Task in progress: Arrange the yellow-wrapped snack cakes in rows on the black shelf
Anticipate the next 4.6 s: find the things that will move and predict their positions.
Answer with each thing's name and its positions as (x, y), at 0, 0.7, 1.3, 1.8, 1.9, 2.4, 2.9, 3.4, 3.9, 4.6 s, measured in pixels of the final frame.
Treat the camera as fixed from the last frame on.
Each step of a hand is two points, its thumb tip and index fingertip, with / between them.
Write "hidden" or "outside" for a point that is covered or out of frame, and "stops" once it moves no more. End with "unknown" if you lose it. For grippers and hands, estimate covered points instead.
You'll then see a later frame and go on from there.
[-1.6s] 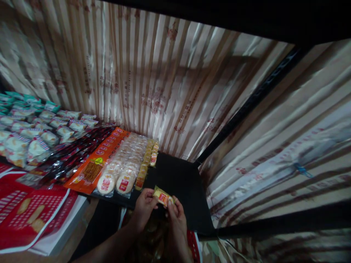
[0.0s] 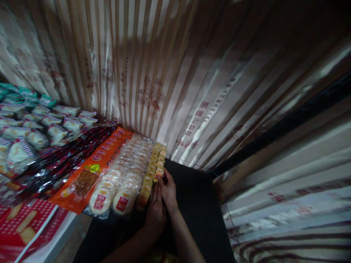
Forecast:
yellow-wrapped snack cake: hidden hidden hidden hidden hidden hidden outside (166, 255) (169, 223) (162, 188)
left hand: (161, 202)/(159, 186) (162, 206)/(161, 186) outside outside outside outside (163, 262)/(165, 259) (162, 250)/(163, 252) (163, 244)/(167, 234) (163, 217)/(161, 201)
right hand: (160, 177)/(162, 169) (162, 180)/(166, 173) outside outside outside outside outside/(175, 250) outside/(170, 240) (166, 230)/(168, 216) (161, 191)/(161, 187)

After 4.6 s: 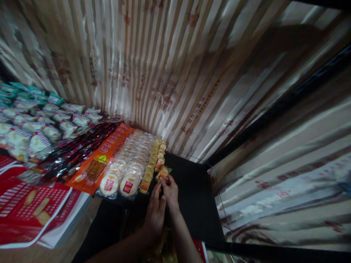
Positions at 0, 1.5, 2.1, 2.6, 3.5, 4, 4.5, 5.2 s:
yellow-wrapped snack cake: (163, 175) (159, 169) stops
yellow-wrapped snack cake: hidden hidden hidden hidden hidden (166, 232) (169, 213) (161, 203)
left hand: (164, 195)/(162, 185) (162, 187)/(160, 177) (164, 195)/(165, 182) (159, 249)/(164, 235) (156, 251)/(158, 244) (161, 228)/(160, 235) (168, 212)/(164, 203) (158, 202)/(161, 192)
right hand: (162, 177)/(162, 174) (159, 171)/(161, 166) (167, 181)/(168, 175) (172, 240)/(170, 229) (166, 253)/(162, 242) (171, 243)/(169, 228) (169, 221)/(171, 217) (167, 210)/(172, 199)

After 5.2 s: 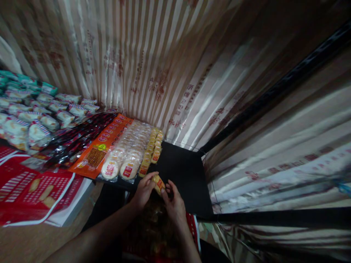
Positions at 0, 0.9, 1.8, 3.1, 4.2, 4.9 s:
yellow-wrapped snack cake: (159, 184) (163, 174) (156, 161) (153, 164) stops
yellow-wrapped snack cake: hidden hidden hidden hidden (159, 216) (156, 199)
left hand: (156, 182)/(158, 174) (155, 191)/(152, 182) (158, 183)/(159, 170) (155, 227)/(163, 219) (153, 220)/(158, 209) (154, 200)/(151, 195)
right hand: (164, 189)/(168, 181) (166, 175)/(169, 169) (159, 165)/(162, 159) (165, 213)/(163, 209) unknown

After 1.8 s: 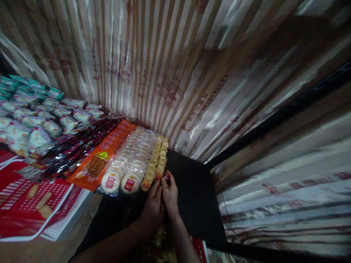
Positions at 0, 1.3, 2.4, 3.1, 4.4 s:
yellow-wrapped snack cake: hidden hidden (163, 241) (159, 220) (159, 178)
left hand: (161, 200)/(163, 184) (157, 254)/(166, 244) (156, 248)/(162, 234) (157, 223)/(154, 216) (154, 206)/(160, 192)
right hand: (163, 178)/(166, 171) (169, 238)/(166, 231) unknown

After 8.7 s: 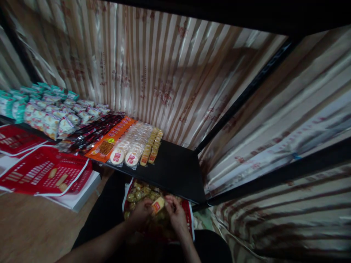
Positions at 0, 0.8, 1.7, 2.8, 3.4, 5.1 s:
yellow-wrapped snack cake: (157, 205) (152, 187) (154, 161) (151, 162) stops
left hand: (154, 207)/(155, 206) (150, 188)/(155, 184) (148, 176)/(152, 167) (149, 231)/(157, 227) (138, 235)/(135, 235) (144, 209)/(148, 209)
right hand: (166, 202)/(166, 199) (156, 190)/(154, 178) (154, 162)/(154, 161) (175, 225)/(172, 222) (164, 238)/(165, 238) unknown

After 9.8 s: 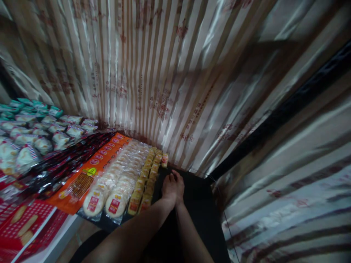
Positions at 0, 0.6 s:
left hand: (179, 176)/(181, 174) outside

